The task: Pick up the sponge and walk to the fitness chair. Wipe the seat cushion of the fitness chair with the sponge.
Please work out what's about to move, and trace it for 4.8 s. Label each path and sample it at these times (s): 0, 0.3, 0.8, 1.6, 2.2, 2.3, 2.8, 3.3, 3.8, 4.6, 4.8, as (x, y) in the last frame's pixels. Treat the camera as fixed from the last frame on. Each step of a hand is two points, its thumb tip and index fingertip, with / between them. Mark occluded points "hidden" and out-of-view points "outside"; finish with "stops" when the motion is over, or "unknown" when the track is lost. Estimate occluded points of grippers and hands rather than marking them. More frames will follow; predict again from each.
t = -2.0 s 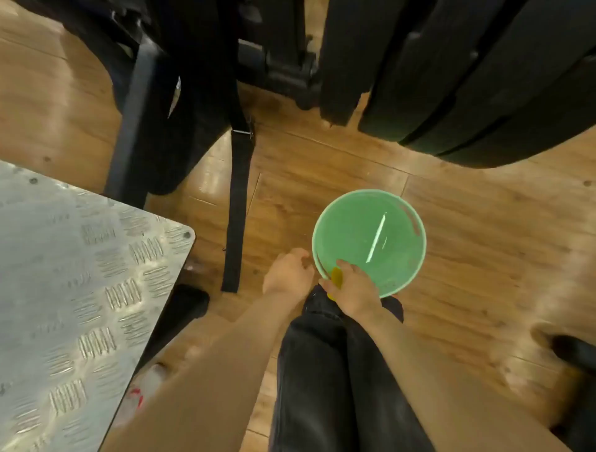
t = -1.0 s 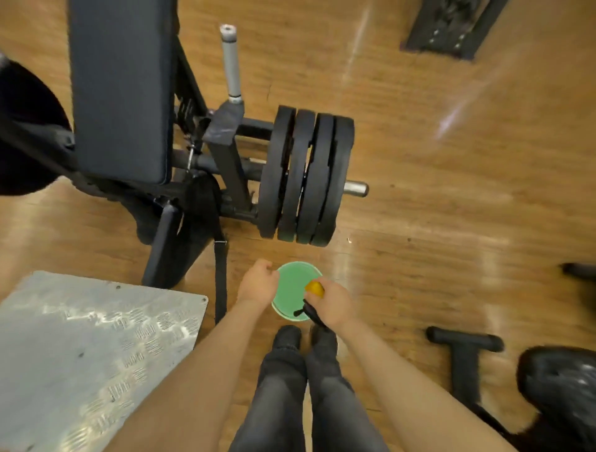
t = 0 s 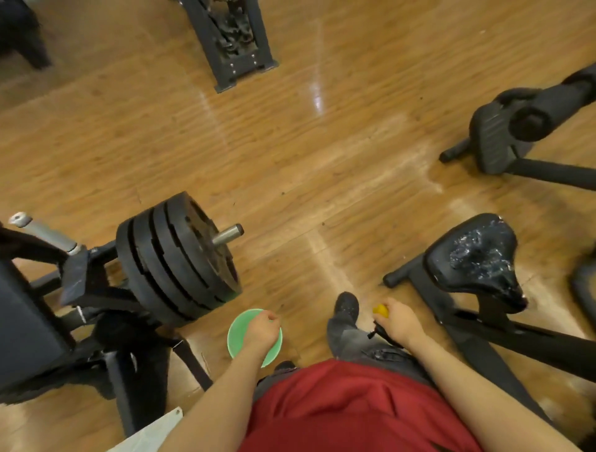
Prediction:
yellow sponge: (381, 311) (420, 264) (471, 237) (460, 261) (472, 240) (470, 238) (460, 257) (452, 259) (446, 268) (439, 262) (438, 282)
left hand: (275, 320)/(278, 319) (320, 259)/(320, 261) (388, 158)/(387, 162) (493, 174)/(484, 179) (543, 211)/(556, 228) (542, 215)/(553, 233) (495, 238)/(509, 255) (480, 241)/(490, 255) stops
right hand: (374, 316)/(380, 316) (414, 267)/(417, 268) (465, 233)/(464, 236) (462, 253)/(456, 259) (478, 234)/(473, 244) (476, 233)/(471, 244) (468, 254)/(459, 264) (462, 250)/(454, 263) (454, 258)/(446, 272) (447, 256)/(435, 269) (444, 278)/(434, 290)

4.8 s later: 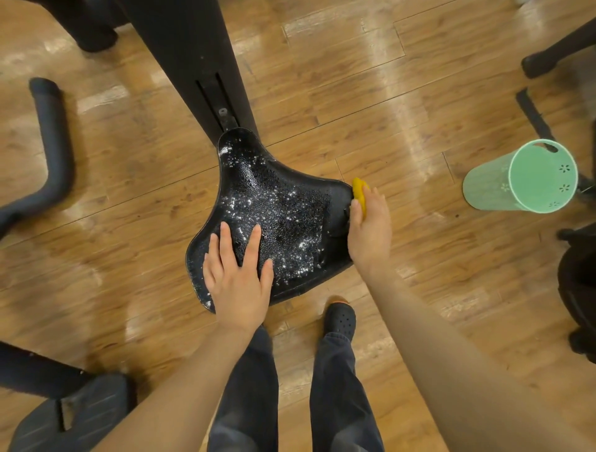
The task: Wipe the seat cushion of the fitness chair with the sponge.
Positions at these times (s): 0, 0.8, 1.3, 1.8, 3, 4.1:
yellow sponge: (359, 196) (332, 226) (319, 216) (313, 216) (298, 236) (304, 223)
left hand: (266, 260)/(253, 230) (266, 259)/(253, 230) (266, 260)/(253, 230) (266, 259)/(253, 230) (266, 261)/(254, 229) (321, 245)/(315, 210)
right hand: (354, 199)/(364, 185) (319, 250)/(324, 223) (305, 239)/(312, 212) (302, 238)/(308, 215) (292, 256)/(294, 231) (343, 235)/(344, 208)

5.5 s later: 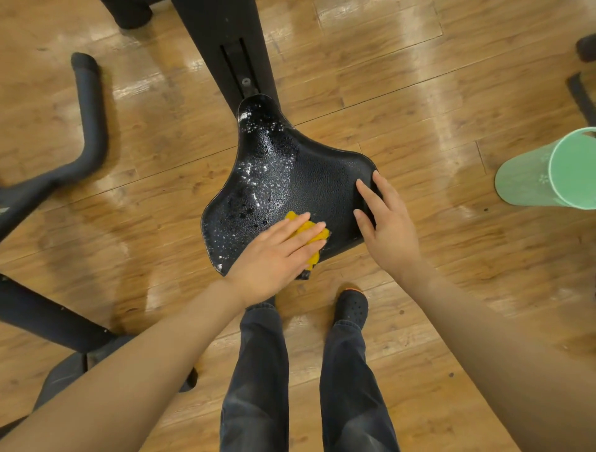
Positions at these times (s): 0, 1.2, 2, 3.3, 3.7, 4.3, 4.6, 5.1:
yellow sponge: (307, 236) (303, 207) (273, 220) (237, 216) (259, 208) (251, 217) (241, 202) (226, 205)
left hand: (306, 259)/(317, 238) (313, 228)/(311, 198) (284, 239)/(277, 206) (259, 221)/(231, 201) (268, 231)/(264, 194) (268, 237)/(252, 203) (256, 211)/(234, 185) (244, 202)/(208, 192)
right hand: (358, 209)/(361, 182) (358, 210)/(361, 181) (318, 219)/(323, 187) (302, 219)/(325, 186) (308, 215)/(325, 186) stops

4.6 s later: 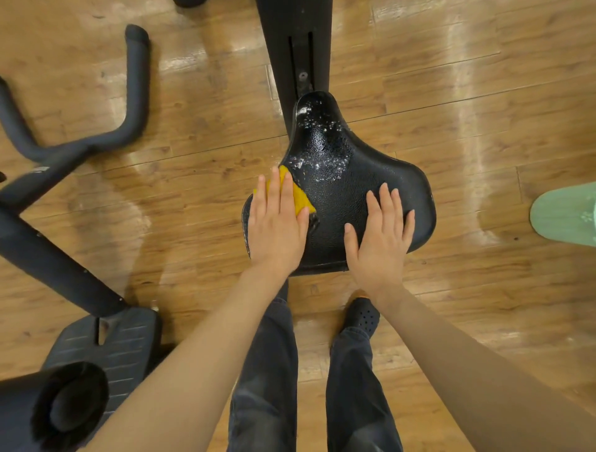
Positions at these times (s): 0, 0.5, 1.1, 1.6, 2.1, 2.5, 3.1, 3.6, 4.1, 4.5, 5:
yellow sponge: (288, 196) (271, 197) (254, 209) (246, 224) (296, 169) (292, 208) (298, 191) (306, 181) (311, 116) (311, 104) (309, 105)
left hand: (302, 208)/(282, 178) (291, 197)/(254, 181) (267, 201)/(233, 198) (254, 216)/(226, 217) (312, 179)/(282, 150) (317, 231)/(290, 192) (317, 214)/(300, 177) (324, 200)/(308, 166) (325, 130)/(304, 96) (325, 109)/(301, 82) (317, 110)/(298, 83)
right hand: (352, 221)/(373, 193) (352, 221)/(373, 193) (352, 221)/(373, 192) (351, 221)/(372, 192) (368, 191)/(389, 166) stops

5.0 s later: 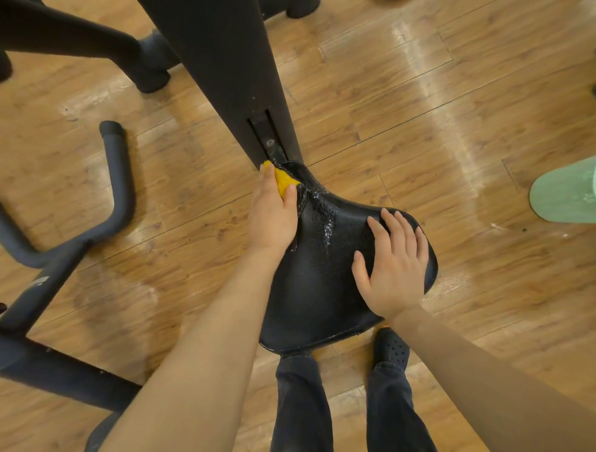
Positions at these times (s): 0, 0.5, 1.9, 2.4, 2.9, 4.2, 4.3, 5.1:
yellow sponge: (281, 179) (288, 184) (314, 173) (320, 182) (301, 175) (257, 308) (280, 315) outside
left hand: (290, 183)/(266, 160) (302, 193)/(281, 166) (336, 187)/(328, 170) (351, 196)/(334, 176) (327, 194)/(311, 166) (273, 310)/(252, 292) (301, 324)/(274, 292) outside
right hand: (360, 249)/(373, 219) (359, 250)/(373, 219) (360, 250)/(374, 219) (367, 249)/(375, 219) (368, 248)/(376, 219) (395, 282)/(407, 247) (432, 311)/(436, 274) outside

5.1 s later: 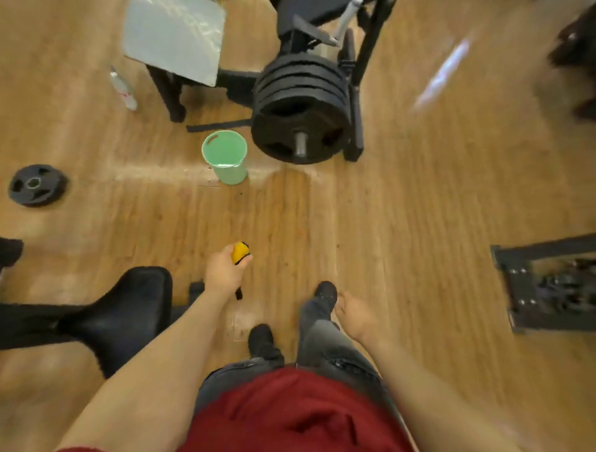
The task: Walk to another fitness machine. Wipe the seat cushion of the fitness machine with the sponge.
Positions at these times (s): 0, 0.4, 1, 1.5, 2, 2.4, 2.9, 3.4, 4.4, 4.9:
yellow sponge: (240, 253) (381, 284) (572, 364) outside outside outside outside outside outside outside
left hand: (251, 254)/(240, 248) (391, 292)/(376, 278) (579, 377)/(563, 358) outside outside outside outside outside outside outside
right hand: (337, 304)/(339, 303) (451, 377)/(450, 374) outside outside outside outside outside outside outside outside

